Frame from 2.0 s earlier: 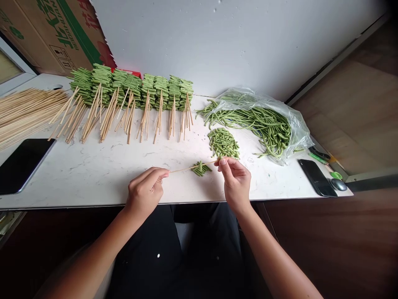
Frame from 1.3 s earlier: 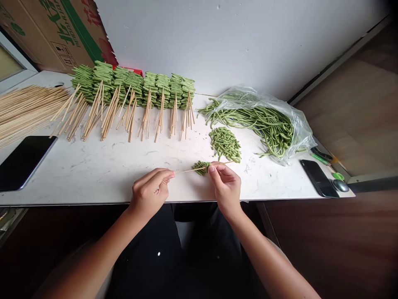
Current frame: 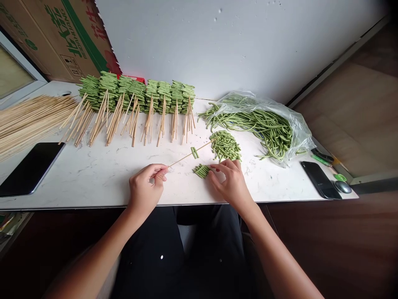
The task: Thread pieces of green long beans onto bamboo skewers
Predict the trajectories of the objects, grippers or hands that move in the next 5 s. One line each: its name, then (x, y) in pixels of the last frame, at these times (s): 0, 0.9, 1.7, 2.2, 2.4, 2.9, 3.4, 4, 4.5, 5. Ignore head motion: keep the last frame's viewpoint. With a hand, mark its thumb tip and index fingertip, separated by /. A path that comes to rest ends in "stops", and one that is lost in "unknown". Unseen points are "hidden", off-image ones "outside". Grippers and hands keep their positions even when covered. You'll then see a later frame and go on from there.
bamboo skewer with bean pieces: (188, 155) (193, 160) (197, 166) stops
short green bean piece: (196, 152) (200, 158) (205, 164) (205, 164) (205, 164) (205, 166) (205, 167) (205, 166) (203, 167) (201, 166)
left hand: (164, 170)/(167, 171) (166, 171)/(169, 172) (169, 174)/(173, 175) (169, 174)/(173, 175) (169, 173)/(173, 175) (169, 174)/(173, 176) (168, 174)/(173, 177) (167, 173)/(172, 176) (165, 174)/(172, 177) (158, 177)/(171, 177)
right hand: (211, 171)/(208, 166) (235, 154)/(227, 155) (233, 158)/(229, 156) (233, 157)/(229, 156) (233, 158)/(229, 156) (232, 158)/(231, 157) (230, 161)/(231, 158) (230, 160)/(228, 160) (227, 162)/(226, 162) (226, 164)/(226, 164)

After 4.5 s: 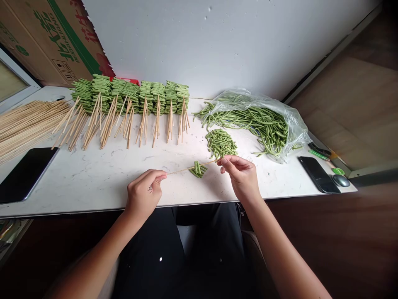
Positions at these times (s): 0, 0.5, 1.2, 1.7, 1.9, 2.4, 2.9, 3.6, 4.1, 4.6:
short green bean piece: (221, 159) (221, 161) (224, 157) (222, 160) (221, 161) (221, 159) (219, 161) (217, 162) (213, 165) (211, 165)
left hand: (159, 174)/(167, 177) (153, 178)/(166, 177) (161, 175)/(167, 174) (157, 176)/(167, 179) (153, 181)/(167, 180) (161, 175)/(167, 177) (160, 175)/(166, 178) (160, 176)/(166, 179) (159, 177)/(166, 179) (155, 179)/(169, 179)
right hand: (221, 159)/(221, 160) (221, 161)/(220, 162) (224, 160)/(223, 157) (221, 161)/(222, 161) (221, 163)/(221, 162) (221, 163)/(221, 160) (219, 165)/(219, 163) (216, 166)/(216, 164) (212, 169)/(213, 167) (211, 170)/(211, 168)

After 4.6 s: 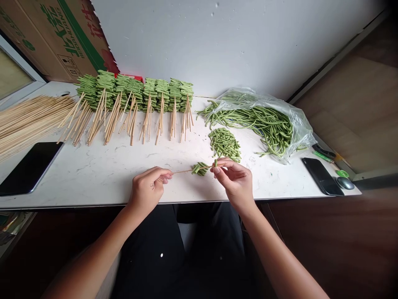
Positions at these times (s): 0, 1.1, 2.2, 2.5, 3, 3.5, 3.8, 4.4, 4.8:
short green bean piece: (215, 164) (217, 161) (222, 157) (220, 157) (222, 157) (218, 158) stops
left hand: (158, 176)/(172, 176) (157, 177)/(171, 176) (171, 173)/(172, 175) (162, 174)/(172, 177) (171, 175)/(173, 173) (160, 176)/(171, 176) (171, 175)/(173, 174) (161, 176)/(172, 176) (168, 175)/(173, 176)
right hand: (214, 169)/(214, 166) (214, 166)/(216, 171) (221, 160)/(220, 159) (219, 162)/(219, 161) (221, 160)/(219, 160) (217, 162)/(216, 162) (220, 160)/(219, 160) (216, 164)/(217, 163) (216, 162)/(217, 163)

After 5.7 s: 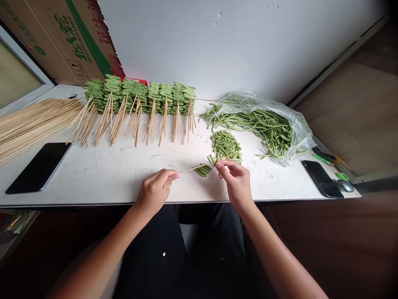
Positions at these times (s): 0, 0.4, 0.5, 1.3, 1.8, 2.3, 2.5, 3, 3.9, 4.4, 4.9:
bamboo skewer with bean pieces: (198, 167) (197, 168) (198, 168) (197, 170) (197, 171) (195, 162) (188, 150) (187, 152) (196, 162) stops
short green bean piece: (213, 159) (212, 162) (212, 162) (213, 165) (212, 167) (207, 156) (196, 145) (197, 147) (206, 159) stops
short green bean piece: (218, 159) (217, 161) (217, 162) (217, 165) (216, 166) (211, 155) (200, 144) (201, 146) (210, 158) stops
left hand: (173, 175)/(177, 177) (172, 174)/(176, 178) (172, 174)/(176, 177) (170, 174)/(176, 178) (170, 174)/(175, 178) (167, 170)/(170, 173) (161, 167)/(164, 168) (162, 166)/(164, 168) (166, 170)/(169, 171) stops
right hand: (217, 165)/(217, 164) (216, 167)/(218, 169) (216, 167)/(218, 169) (216, 164)/(216, 168) (214, 166)/(214, 168) (237, 157)/(219, 157) (221, 162)/(215, 160) (202, 170)/(201, 166) (239, 153)/(233, 152) (237, 153)/(230, 153) (237, 155)/(230, 158)

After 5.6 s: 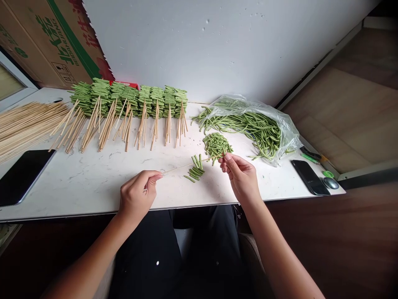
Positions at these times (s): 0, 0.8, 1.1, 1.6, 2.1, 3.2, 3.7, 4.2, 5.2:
short green bean piece: (224, 155) (222, 157) (222, 159) (221, 158) (221, 161) (222, 160) (217, 163) (214, 163) (206, 169)
left hand: (155, 174)/(159, 176) (156, 175)/(160, 177) (156, 176)/(160, 178) (155, 176)/(160, 178) (153, 177)/(161, 180) (161, 178)/(165, 179) (147, 183)/(163, 181) (152, 182)/(165, 181) (157, 179)/(164, 183)
right hand: (226, 156)/(222, 155) (225, 157)/(220, 158) (223, 160)/(221, 159) (223, 158)/(221, 159) (222, 160)/(221, 161) (223, 159)/(220, 162) (218, 163)/(216, 166) (216, 164)/(216, 168) (207, 170)/(208, 175)

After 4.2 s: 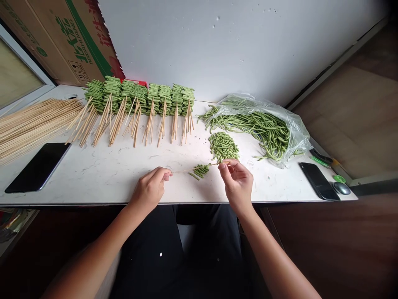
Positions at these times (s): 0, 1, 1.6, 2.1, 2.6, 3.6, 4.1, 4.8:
bamboo skewer with bean pieces: (194, 169) (193, 170) (185, 153) (187, 156) (192, 164) stops
short green bean piece: (220, 162) (211, 167) (197, 147) (200, 150) (207, 161) stops
left hand: (158, 177)/(170, 177) (163, 175)/(170, 179) (153, 168)/(160, 169) (156, 168)/(161, 170) (161, 171)/(166, 173) stops
right hand: (221, 163)/(220, 167) (212, 168)/(212, 173) (198, 177)/(199, 173) (202, 173)/(201, 175) (233, 155)/(228, 158) (230, 156)/(225, 158) (227, 159)/(225, 160) (227, 159)/(226, 160)

